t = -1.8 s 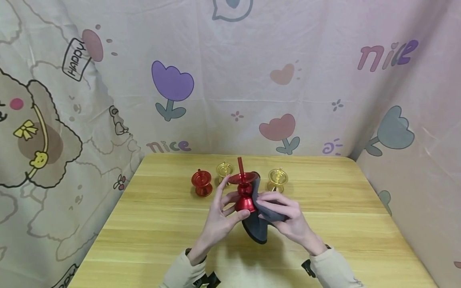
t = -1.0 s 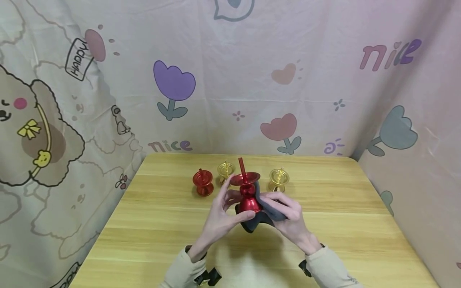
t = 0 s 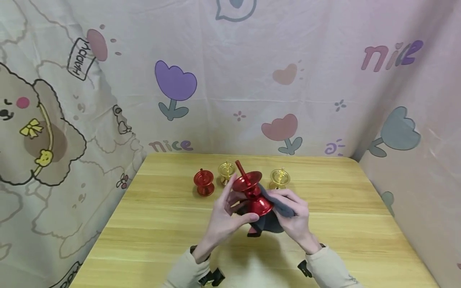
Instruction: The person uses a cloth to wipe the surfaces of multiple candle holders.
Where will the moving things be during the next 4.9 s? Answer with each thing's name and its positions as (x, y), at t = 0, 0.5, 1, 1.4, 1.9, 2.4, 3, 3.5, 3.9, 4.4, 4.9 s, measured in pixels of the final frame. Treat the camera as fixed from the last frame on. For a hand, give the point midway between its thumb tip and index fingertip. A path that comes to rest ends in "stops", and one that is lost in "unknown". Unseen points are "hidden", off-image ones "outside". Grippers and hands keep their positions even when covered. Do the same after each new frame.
red candle holder: (252, 192) (250, 191) (248, 191) (250, 190) (249, 191) (245, 190) (247, 181) (253, 176) stops
dark gray cloth: (272, 214) (268, 215) (264, 213) (268, 217) (265, 219) (274, 225) (290, 224) (296, 218) (295, 224) stops
left hand: (242, 193) (241, 191) (240, 191) (241, 192) (241, 192) (237, 191) (242, 184) (247, 178) stops
right hand: (264, 201) (261, 203) (260, 204) (260, 203) (258, 204) (267, 206) (293, 208) (300, 205) (302, 206) (302, 208) (299, 205)

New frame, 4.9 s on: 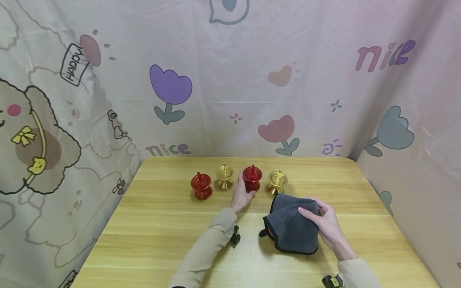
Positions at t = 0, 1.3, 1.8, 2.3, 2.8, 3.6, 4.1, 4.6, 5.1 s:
gold candle holder: (225, 177) (225, 177) (225, 176) (225, 176) (232, 187) (241, 202) (246, 206) (249, 203) (250, 204)
dark gray cloth: (292, 225) (281, 219) (282, 221) (281, 221) (282, 220) (284, 211) (283, 204) (277, 198) (275, 203)
left hand: (245, 182) (219, 178) (219, 172) (221, 174) (226, 182) (236, 195) (240, 200) (242, 198) (244, 199)
right hand: (296, 207) (287, 207) (286, 209) (287, 208) (288, 207) (292, 198) (291, 190) (283, 179) (270, 180)

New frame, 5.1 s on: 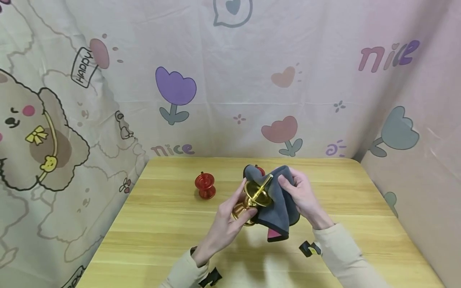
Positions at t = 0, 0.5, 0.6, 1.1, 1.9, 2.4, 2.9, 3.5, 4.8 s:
gold candle holder: (252, 202) (252, 205) (253, 206) (254, 208) (256, 214) (256, 212) (254, 210) (254, 213) (250, 209)
dark gray cloth: (277, 202) (277, 209) (277, 209) (275, 213) (276, 215) (278, 212) (274, 214) stops
left hand: (247, 197) (249, 200) (250, 200) (253, 203) (254, 207) (254, 206) (253, 206) (252, 208) (246, 202)
right hand: (272, 179) (265, 194) (264, 194) (261, 198) (267, 198) (272, 193) (260, 200) (265, 197) (262, 204)

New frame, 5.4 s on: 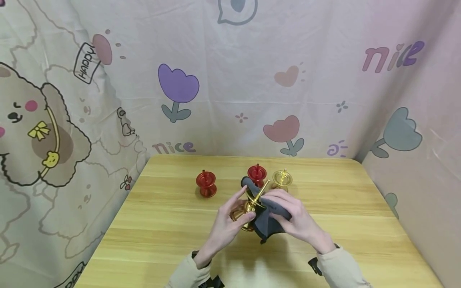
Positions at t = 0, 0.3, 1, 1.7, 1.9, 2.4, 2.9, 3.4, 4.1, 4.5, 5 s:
gold candle holder: (251, 207) (254, 211) (254, 209) (253, 209) (254, 212) (254, 210) (255, 210) (254, 208) (254, 208) (255, 211) (257, 214)
left hand: (247, 201) (249, 204) (248, 210) (246, 214) stops

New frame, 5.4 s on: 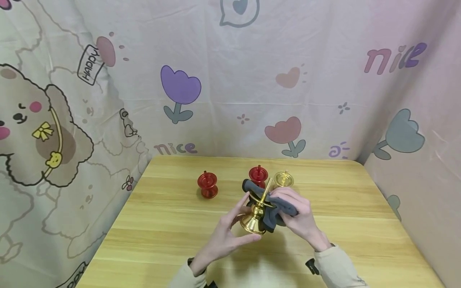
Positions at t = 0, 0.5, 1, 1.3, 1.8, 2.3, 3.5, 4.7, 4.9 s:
gold candle holder: (258, 212) (258, 211) (258, 214) (258, 214) (256, 209) stops
dark gray cloth: (274, 209) (274, 208) (274, 210) (275, 211) (276, 209) (271, 209) (273, 217) stops
left hand: (251, 217) (252, 217) (251, 218) (250, 216) (249, 213) (244, 208) stops
right hand: (270, 204) (271, 203) (271, 205) (270, 205) (271, 200) (267, 204) (264, 212) stops

